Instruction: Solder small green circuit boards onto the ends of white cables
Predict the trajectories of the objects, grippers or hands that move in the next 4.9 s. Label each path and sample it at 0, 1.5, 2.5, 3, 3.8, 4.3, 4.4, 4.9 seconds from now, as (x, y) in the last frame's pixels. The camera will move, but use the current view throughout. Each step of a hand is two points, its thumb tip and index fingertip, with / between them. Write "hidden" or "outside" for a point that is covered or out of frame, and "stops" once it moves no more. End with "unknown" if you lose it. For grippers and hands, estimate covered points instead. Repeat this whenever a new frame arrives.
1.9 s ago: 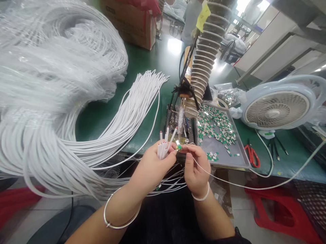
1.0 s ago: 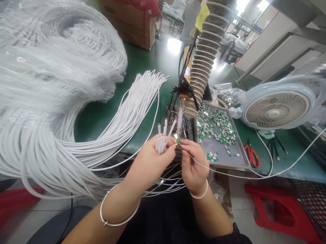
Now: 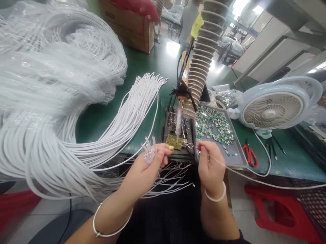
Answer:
bunch of white cables: (150, 155) (161, 152) (161, 149) (161, 146) (162, 148) (161, 152) (161, 152) (161, 148)
solder wire: (260, 182) (248, 190) (248, 182) (248, 193) (247, 187) (249, 190) (249, 185) (249, 176)
left hand: (165, 150)/(171, 154) (175, 149)/(175, 150) (174, 147)/(173, 147) (174, 145)/(173, 145) (176, 147)/(174, 146) (175, 150)/(175, 155) (175, 152)/(175, 156) (174, 150)/(173, 152)
right hand: (204, 149)/(196, 145) (184, 150)/(181, 152) (186, 158)/(182, 151) (183, 156)/(178, 150) (183, 158)/(178, 150) (184, 153)/(180, 153) (184, 153)/(180, 153) (186, 154)/(181, 148)

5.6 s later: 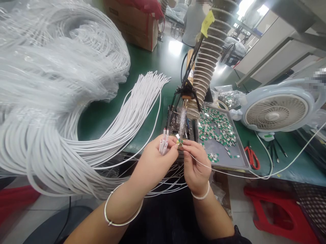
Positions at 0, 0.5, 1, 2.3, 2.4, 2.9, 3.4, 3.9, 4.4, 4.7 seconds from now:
bunch of white cables: (164, 144) (163, 149) (162, 145) (164, 147) (164, 151) (151, 156) (163, 160) (162, 159) (165, 154) (164, 154)
solder wire: (255, 178) (254, 179) (255, 174) (255, 172) (256, 174) (267, 195) (267, 141) (262, 175) (251, 192) (250, 189)
small green circuit board: (179, 140) (181, 146) (181, 146) (181, 147) (181, 150) hidden hidden hidden hidden hidden
small green circuit board: hidden hidden hidden hidden hidden hidden hidden (207, 143) (184, 153) (182, 151)
left hand: (177, 145)/(175, 149) (178, 148)/(177, 152) (178, 145)/(176, 151) (179, 147)/(177, 151) (179, 149)/(179, 154) (165, 150)/(166, 160) (173, 161)/(174, 158) (175, 153)/(173, 154) (177, 152)/(176, 155) (176, 153)/(175, 159)
right hand: (185, 153)/(181, 148) (193, 154)/(191, 148) (187, 153)/(184, 151) (187, 155)/(182, 153) (187, 156)/(182, 154) (202, 163)/(197, 158) (205, 145)/(203, 144) (208, 145)/(205, 145) (191, 155)/(185, 155) (187, 153)/(182, 154)

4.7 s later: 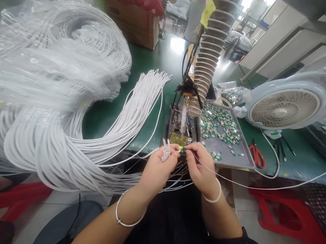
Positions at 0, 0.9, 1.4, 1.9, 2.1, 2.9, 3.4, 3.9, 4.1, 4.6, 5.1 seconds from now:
bunch of white cables: (166, 152) (164, 149) (165, 145) (165, 144) (164, 143) (165, 150) (168, 151) (167, 144) (166, 143) (165, 143) (164, 146)
solder wire: (255, 188) (245, 214) (257, 190) (257, 189) (257, 191) (259, 180) (260, 189) (261, 178) (261, 175) stops
small green circuit board: (184, 149) (183, 147) (184, 142) (185, 141) (185, 142) (183, 152) (184, 147) (183, 141) (182, 140) stops
left hand: (178, 152)/(177, 157) (179, 149)/(173, 157) (181, 145)/(178, 143) (180, 144)/(178, 142) (181, 143)/(179, 141) (181, 152)/(178, 156) (182, 151)/(179, 157) (180, 145)/(178, 150) (180, 144)/(177, 149) (179, 143)/(177, 148) (177, 145)/(176, 150)
right hand: (189, 151)/(184, 152) (193, 160)/(194, 149) (190, 155)/(184, 149) (190, 155)/(184, 148) (190, 154)/(184, 148) (189, 154)/(184, 153) (192, 156)/(188, 149) (191, 154)/(186, 150) (190, 153)/(185, 149) (189, 151)/(184, 147) (188, 153)/(183, 149)

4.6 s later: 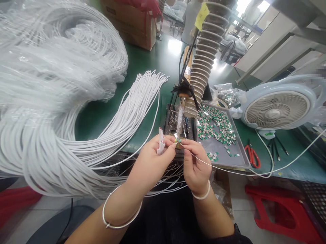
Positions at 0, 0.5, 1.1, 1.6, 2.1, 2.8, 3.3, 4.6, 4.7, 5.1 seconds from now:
bunch of white cables: (161, 144) (160, 147) (154, 161) (163, 162) (163, 160) (163, 159) (163, 155) (160, 149) (161, 148) (162, 147)
solder wire: (255, 175) (254, 174) (263, 180) (279, 154) (271, 142) (257, 189) (249, 187) (247, 205) (247, 203) (249, 188)
small green circuit board: hidden hidden hidden hidden hidden (194, 153) (181, 154) (177, 148) (178, 147) (179, 145)
left hand: (176, 144)/(173, 149) (174, 147)/(172, 151) (167, 155)/(170, 157) (171, 170)/(171, 165) (172, 163)/(172, 160) (179, 158)/(176, 160) (178, 153)/(174, 159) (174, 149)/(170, 155) (175, 149)/(171, 155) (175, 147)/(173, 153)
right hand: (185, 152)/(180, 148) (184, 154)/(179, 150) (189, 164)/(182, 159) (207, 138)/(203, 137) (202, 140)/(199, 141) (199, 153)/(195, 152) (185, 155)/(184, 155) (192, 161)/(190, 150) (190, 163)/(189, 152) (187, 160)/(181, 153)

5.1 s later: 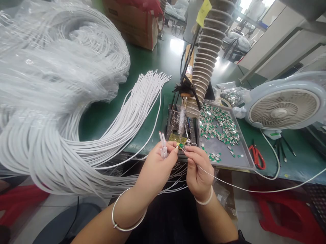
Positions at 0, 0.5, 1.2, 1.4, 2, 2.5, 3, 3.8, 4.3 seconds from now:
solder wire: (255, 191) (255, 190) (254, 193) (254, 191) (256, 174) (255, 179) stops
right hand: (189, 160)/(183, 154) (189, 156)/(183, 150) (188, 157)/(182, 149) (187, 157)/(182, 150) (185, 154)/(180, 153) (188, 156)/(182, 150) stops

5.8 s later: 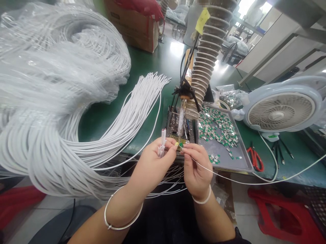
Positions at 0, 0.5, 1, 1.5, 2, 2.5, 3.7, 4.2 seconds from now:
bunch of white cables: (162, 145) (160, 155) (158, 154) (161, 156) (163, 156) (164, 156) (164, 151) (165, 149)
solder wire: (255, 184) (259, 186) (272, 162) (269, 150) (255, 198) (250, 186) (249, 208) (251, 197)
small green circuit board: (181, 144) (181, 154) hidden hidden hidden hidden hidden hidden
small green circuit board: hidden hidden hidden hidden (192, 152) (180, 152) (180, 149) (181, 146)
left hand: (177, 145)/(175, 151) (172, 152)/(177, 159) (167, 150)/(172, 154) (171, 152)/(169, 157) (175, 152)/(174, 157) (176, 153)/(176, 158) (176, 149)/(176, 149) (177, 146)/(176, 147)
right hand: (186, 156)/(181, 151) (189, 164)/(183, 159) (210, 142)/(205, 140) (209, 140)/(203, 138) (195, 155)/(192, 153) (184, 155)/(183, 154) (193, 165)/(192, 153) (188, 161)/(182, 154)

